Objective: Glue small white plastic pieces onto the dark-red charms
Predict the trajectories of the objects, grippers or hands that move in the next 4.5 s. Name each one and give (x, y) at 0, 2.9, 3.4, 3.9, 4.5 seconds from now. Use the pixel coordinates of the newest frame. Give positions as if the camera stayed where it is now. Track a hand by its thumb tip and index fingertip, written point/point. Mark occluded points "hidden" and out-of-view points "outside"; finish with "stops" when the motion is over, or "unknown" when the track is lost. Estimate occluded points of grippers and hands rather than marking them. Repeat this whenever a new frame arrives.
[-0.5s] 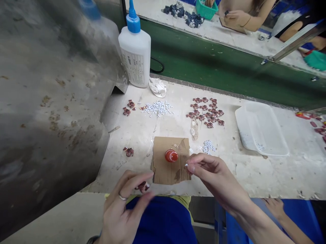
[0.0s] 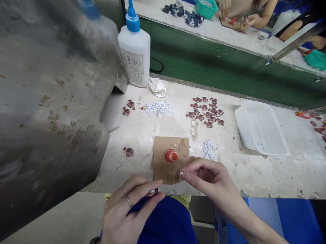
dark-red charm: (152, 192) (218, 127) stops
dark-red charm: hidden hidden (147, 184) (155, 180) (165, 180)
small white plastic piece: hidden (200, 156) (178, 156) (178, 158) (168, 178)
right hand: (182, 174)/(183, 177) (206, 159)/(200, 160) (184, 158)/(179, 159) (184, 162)/(179, 163) (174, 183)/(167, 185)

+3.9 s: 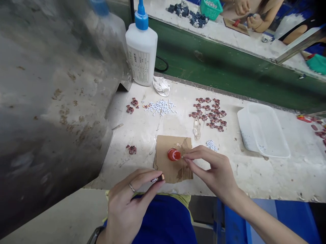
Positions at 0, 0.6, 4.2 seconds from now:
dark-red charm: (158, 178) (167, 179) (224, 133)
small white plastic piece: (182, 157) (173, 176) hidden
left hand: (159, 181)/(162, 177) (168, 185)/(171, 180) unknown
right hand: (188, 161)/(183, 162) (178, 181)/(173, 182) (187, 158)/(179, 157)

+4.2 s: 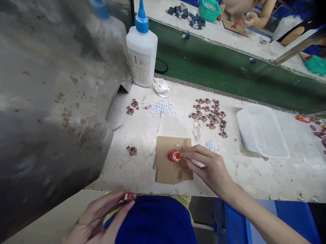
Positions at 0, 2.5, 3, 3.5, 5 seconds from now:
dark-red charm: hidden hidden hidden (133, 198) (168, 186)
small white plastic piece: hidden (209, 160) (206, 164) (198, 162) (176, 183)
right hand: (187, 159)/(179, 158) (212, 163)/(211, 163) (208, 166)/(209, 166) (200, 164)/(199, 164) (179, 184)/(177, 188)

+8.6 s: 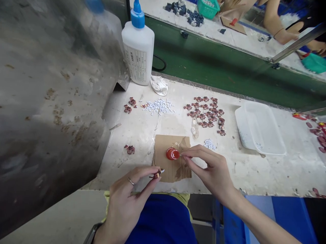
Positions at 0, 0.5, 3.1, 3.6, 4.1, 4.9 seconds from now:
dark-red charm: (157, 174) (160, 182) hidden hidden hidden hidden
dark-red charm: hidden hidden hidden hidden (125, 203) (163, 187)
small white plastic piece: hidden hidden (207, 155) (195, 157) (178, 154) (170, 184)
left hand: (156, 177)/(159, 172) (155, 185)/(157, 176) unknown
right hand: (186, 156)/(182, 158) (186, 161)/(185, 161) (213, 157)/(208, 156) (199, 158)/(196, 160) (185, 157)/(178, 157) (175, 188)/(174, 191)

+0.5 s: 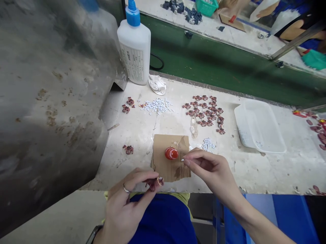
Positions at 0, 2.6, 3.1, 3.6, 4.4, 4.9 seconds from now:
dark-red charm: hidden hidden hidden (124, 203) (162, 187) (162, 187)
small white plastic piece: hidden (206, 154) (194, 156) (177, 154) (168, 185) (167, 186)
right hand: (184, 161)/(184, 160) (212, 157)/(207, 155) (198, 158)/(195, 160) (184, 156)/(177, 157) (173, 188)/(171, 191) (175, 188)/(171, 191)

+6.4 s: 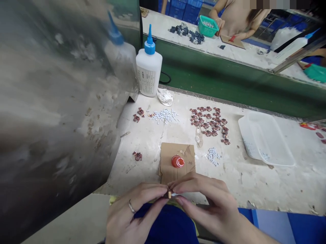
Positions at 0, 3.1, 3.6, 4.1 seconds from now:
dark-red charm: (169, 194) (145, 122) stops
small white plastic piece: hidden (202, 158) (184, 162) (188, 168)
right hand: (178, 201)/(173, 196) (206, 161)/(203, 162) (190, 164)/(184, 165) (192, 169)/(189, 171)

